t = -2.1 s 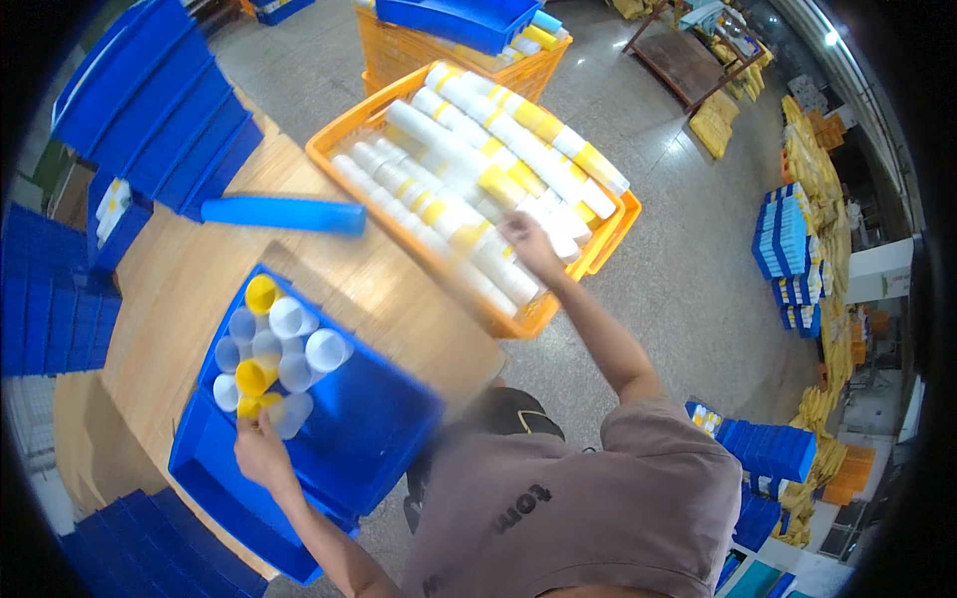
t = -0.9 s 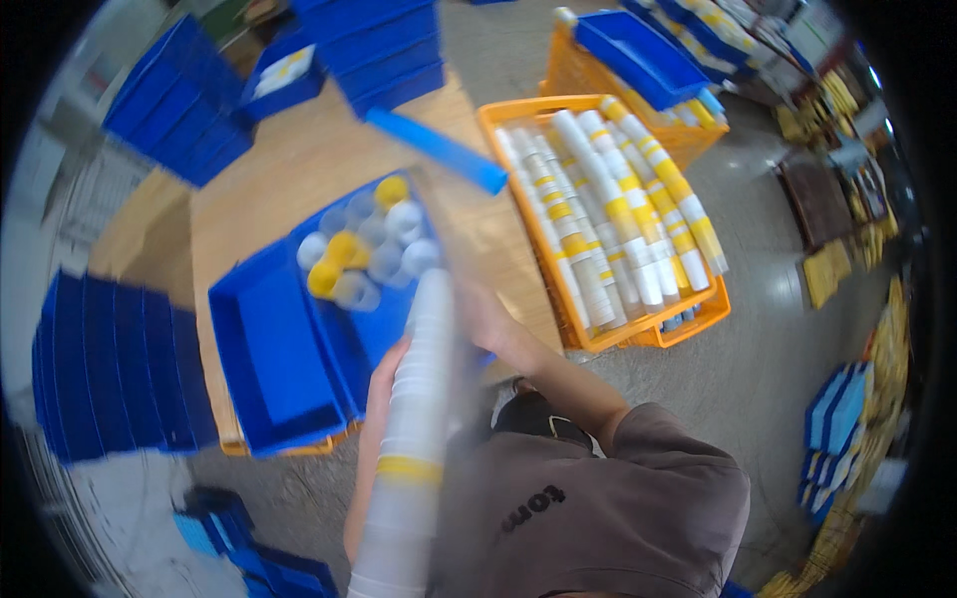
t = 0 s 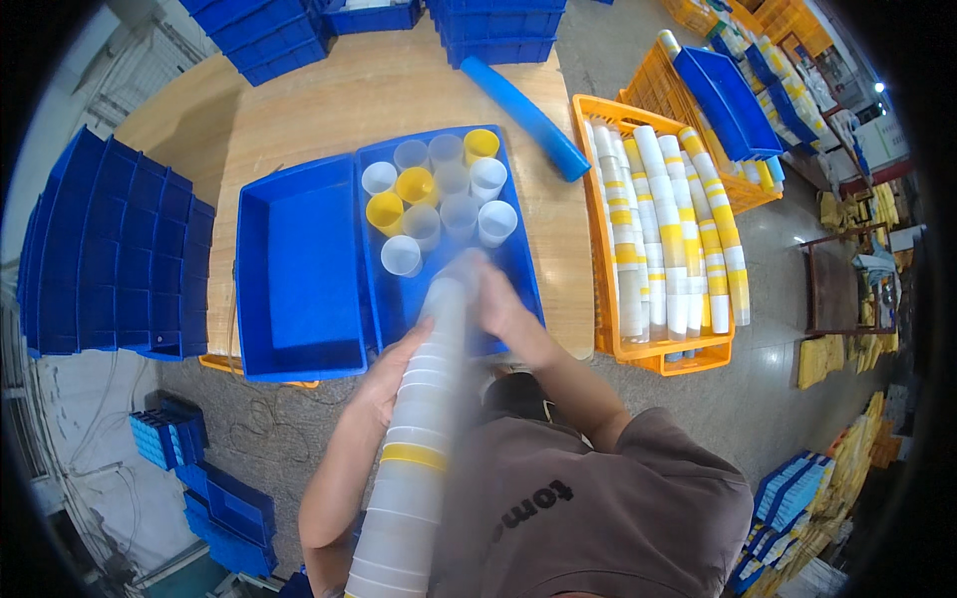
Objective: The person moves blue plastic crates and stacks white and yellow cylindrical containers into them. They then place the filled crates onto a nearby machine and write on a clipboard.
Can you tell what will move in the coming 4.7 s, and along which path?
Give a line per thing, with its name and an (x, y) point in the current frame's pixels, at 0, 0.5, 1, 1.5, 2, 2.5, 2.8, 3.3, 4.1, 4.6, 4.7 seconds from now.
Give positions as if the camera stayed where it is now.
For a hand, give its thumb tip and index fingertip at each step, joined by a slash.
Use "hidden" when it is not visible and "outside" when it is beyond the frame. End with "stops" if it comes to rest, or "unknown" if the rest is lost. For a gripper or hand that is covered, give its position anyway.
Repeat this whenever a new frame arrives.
stack of white and yellow cups: (416, 441) (413, 448) (404, 465) (426, 455) (416, 469) (426, 464) (451, 441) (437, 435) (390, 456) (406, 477) (397, 474)
yellow plastic cup: hidden hidden hidden hidden hidden hidden hidden hidden (445, 329) (460, 324) (463, 323)
left hand: (417, 317)/(446, 335) (418, 329)/(439, 339) (389, 366)/(426, 376) (417, 365)/(452, 376) (389, 391)/(428, 395) (381, 410)/(421, 399) (451, 402)/(464, 392) (436, 374)/(462, 387) (371, 436)/(403, 430) (386, 456)/(415, 436) (372, 456)/(406, 440)
right hand: (464, 263)/(442, 276) (444, 279)/(422, 300) (429, 305)/(414, 320) (466, 316)/(443, 332) (429, 314)/(410, 335) (435, 300)/(419, 315) (463, 365)/(442, 327) (492, 367)/(477, 331) (454, 366)/(437, 336) (451, 362)/(436, 314) (452, 344)/(442, 292)

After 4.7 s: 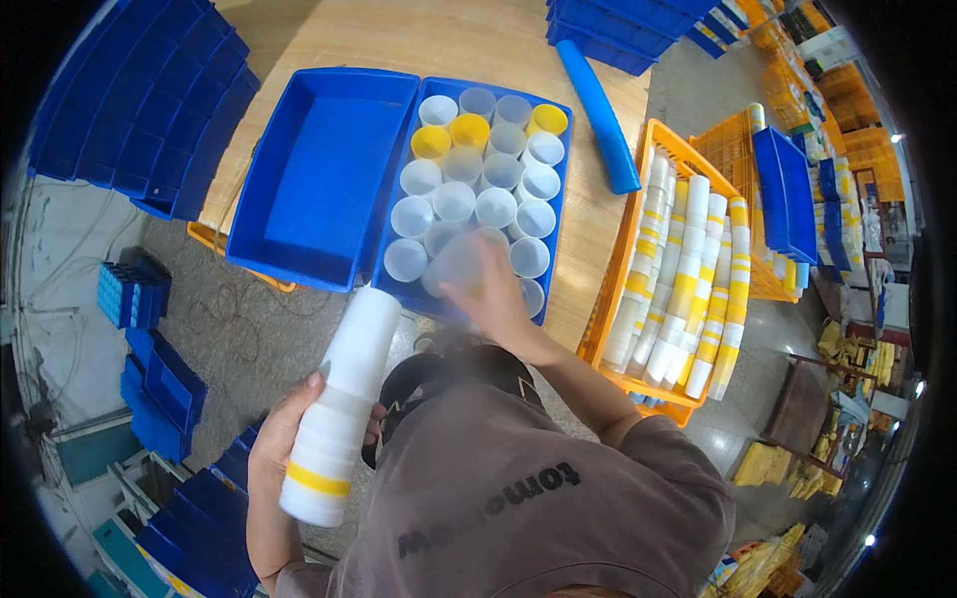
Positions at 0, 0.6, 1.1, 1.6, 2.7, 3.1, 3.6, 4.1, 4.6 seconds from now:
stack of white and yellow cups: (342, 407) (299, 345) (307, 180) (272, 148) (276, 127) (313, 144) hidden hidden hidden
yellow plastic cup: (473, 287) (497, 294) stops
yellow plastic cup: hidden hidden hidden hidden hidden (301, 108) (307, 90) (317, 95) (317, 95)
left hand: (325, 379)/(364, 375) (286, 337)/(298, 321) (275, 212)/(281, 163) (241, 172)/(249, 136) (257, 127)/(260, 116) (295, 131)/(305, 120) (306, 126)/(314, 122) (322, 116)/(321, 112) (347, 173)/(342, 183)
right hand: (445, 297)/(457, 242) (399, 292)/(387, 246) (336, 147)/(328, 158) (301, 116)/(308, 120) (391, 147)/(373, 159) (393, 226)/(422, 181) (359, 202)/(377, 166) (343, 146)/(349, 135) (566, 241)/(578, 232)

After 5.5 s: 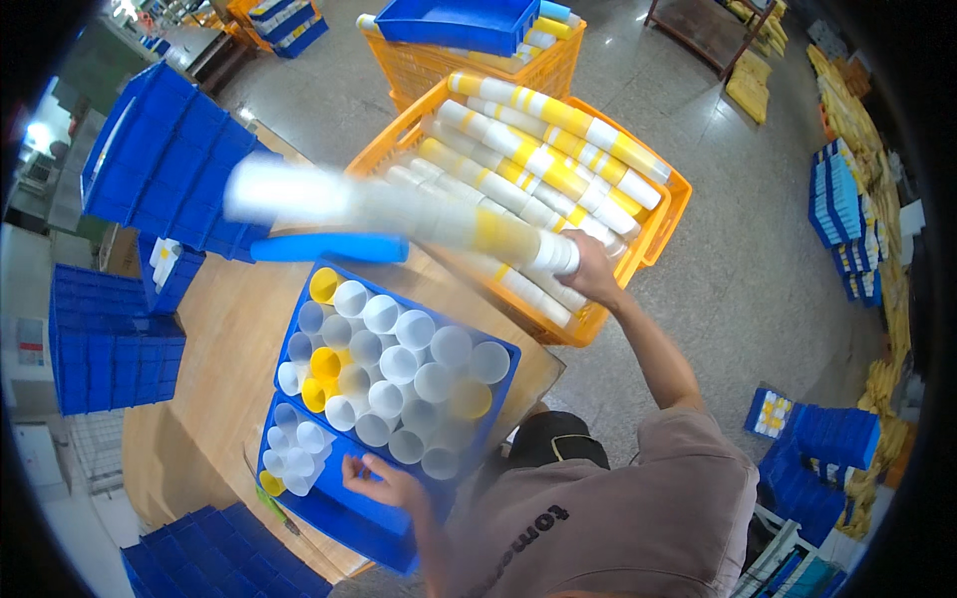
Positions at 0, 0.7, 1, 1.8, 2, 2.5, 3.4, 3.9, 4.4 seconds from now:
stack of white and yellow cups: (411, 214) outside outside outside outside outside outside outside outside
left hand: (370, 458)/(353, 455) (324, 539)/(347, 515) (343, 548)/(368, 537) (336, 537)/(365, 522) (336, 547)/(363, 532) (349, 565)/(380, 550) (372, 551)/(401, 540) (371, 561)/(403, 549) (378, 535)/(395, 520)
right hand: (554, 274)/(557, 241) (320, 486)/(325, 500) (328, 505)/(339, 509) (342, 491)/(353, 504) (331, 495)/(339, 500) (342, 492)/(347, 493) (364, 502)/(366, 501) (367, 484)/(368, 485) (350, 477)/(352, 489)

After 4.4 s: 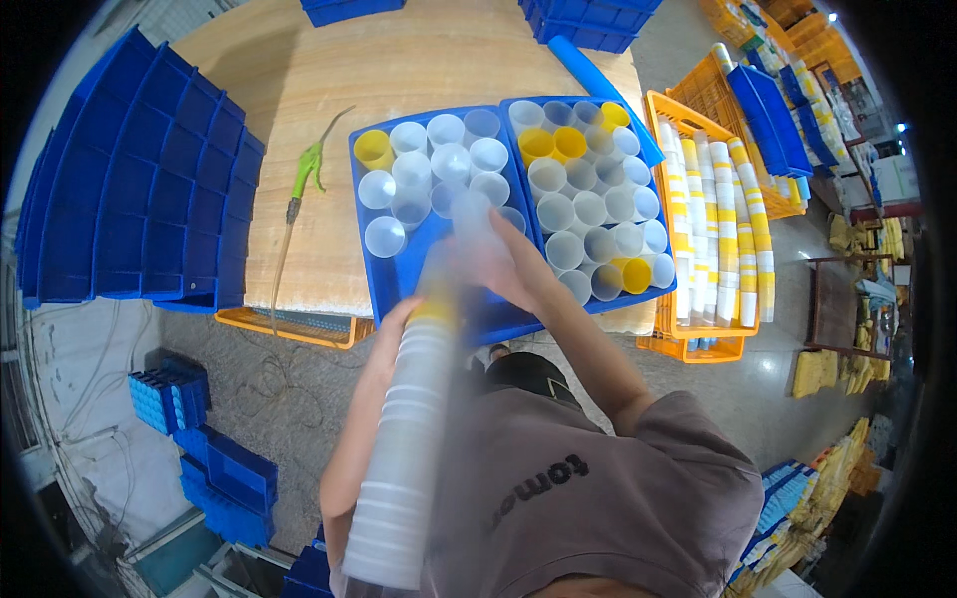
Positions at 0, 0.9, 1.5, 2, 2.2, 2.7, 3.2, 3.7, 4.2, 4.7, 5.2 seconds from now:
stack of white and yellow cups: (410, 426) (380, 443) (414, 450) (410, 442) (398, 448) (390, 466) (427, 433) (403, 465) (392, 443) (361, 424) (328, 383)
yellow plastic cup: hidden hidden (488, 287) (510, 264) stops
left hand: (423, 292)/(447, 297) (371, 330)/(413, 331) (424, 355)/(449, 365) (416, 370)/(437, 379) (402, 375)/(425, 389) (379, 412)/(412, 411) (432, 389)/(449, 396) (399, 433)/(415, 412) (406, 415)/(405, 378) (370, 413)/(367, 378) (302, 355)/(325, 346)
right hand: (495, 216)/(461, 230) (424, 279)/(400, 298) (493, 275)/(466, 286) (442, 314)/(419, 329) (411, 312)/(398, 325) (420, 323)/(411, 316) (489, 353)/(476, 316) (494, 297)/(486, 255) (442, 376)/(409, 353) (421, 386)/(380, 361) (413, 354)/(392, 302)

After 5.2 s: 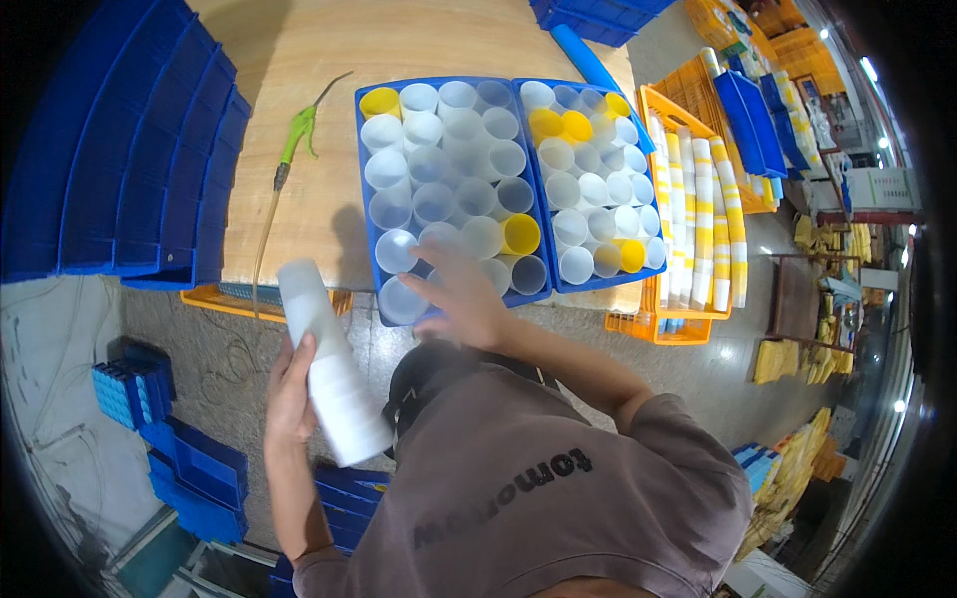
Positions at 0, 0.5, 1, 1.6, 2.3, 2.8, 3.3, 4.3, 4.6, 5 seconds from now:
stack of white and yellow cups: (332, 363) (691, 213) hidden hidden hidden hidden hidden hidden hidden hidden
blue plastic crate: (592, 184) (592, 184) (585, 180) (535, 177) (368, 467) (223, 454) (142, 385) (140, 312) stops
blue plastic crate: (452, 197) (436, 194) (390, 226) (514, 176) (356, 437) (214, 446) (133, 386) (124, 319) stops
yellow plastic cup: (380, 103) (380, 103) (317, 118) (429, 71) (234, 455) (157, 464) (100, 404) (102, 340) (102, 340) hidden
yellow plastic cup: (520, 235) (520, 235) (498, 258) (605, 210) (455, 456) (226, 457) (123, 379) (126, 306) (126, 306) hidden
left hand: (306, 332)/(325, 322) (380, 217)/(341, 204) (327, 254)/(322, 250) (457, 175)/(451, 179) (345, 524)/(330, 487) (218, 498)/(222, 482) (127, 428)/(137, 416) (160, 359)/(172, 367) (178, 390)/(190, 398) (193, 444)/(206, 446)
right hand: (423, 329)/(407, 273) (669, 242)/(702, 223) (632, 172)/(623, 169) (592, 163)/(576, 161) (413, 391)/(390, 382) (186, 420)/(200, 428) (104, 356)/(119, 366) (183, 293)/(190, 292) (223, 338)/(226, 335) (175, 388)/(177, 380)

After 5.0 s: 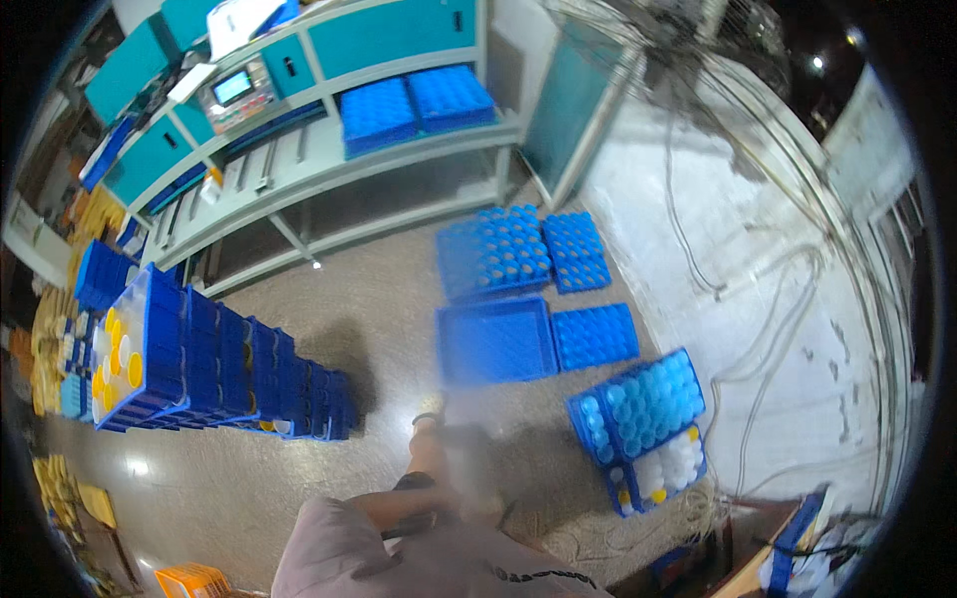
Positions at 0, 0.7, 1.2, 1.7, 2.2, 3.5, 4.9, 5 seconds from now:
blue multi-cup grid tray: (377, 112) (377, 112) (377, 112) (378, 118) (378, 117) (390, 107) (498, 246) (497, 246)
left hand: (465, 496)/(454, 487) (367, 357)/(362, 357) (345, 178)/(340, 176) (359, 155)/(351, 159) (357, 152)/(347, 161) (370, 95)/(382, 96) (458, 254)/(465, 255) (461, 258)/(468, 258)
right hand: (533, 503)/(538, 501) (428, 323)/(434, 321) (398, 144)/(404, 139) (390, 140)/(391, 144) (384, 144)/(388, 145) (384, 116)/(386, 111) (462, 294)/(468, 289) (464, 292)/(468, 288)

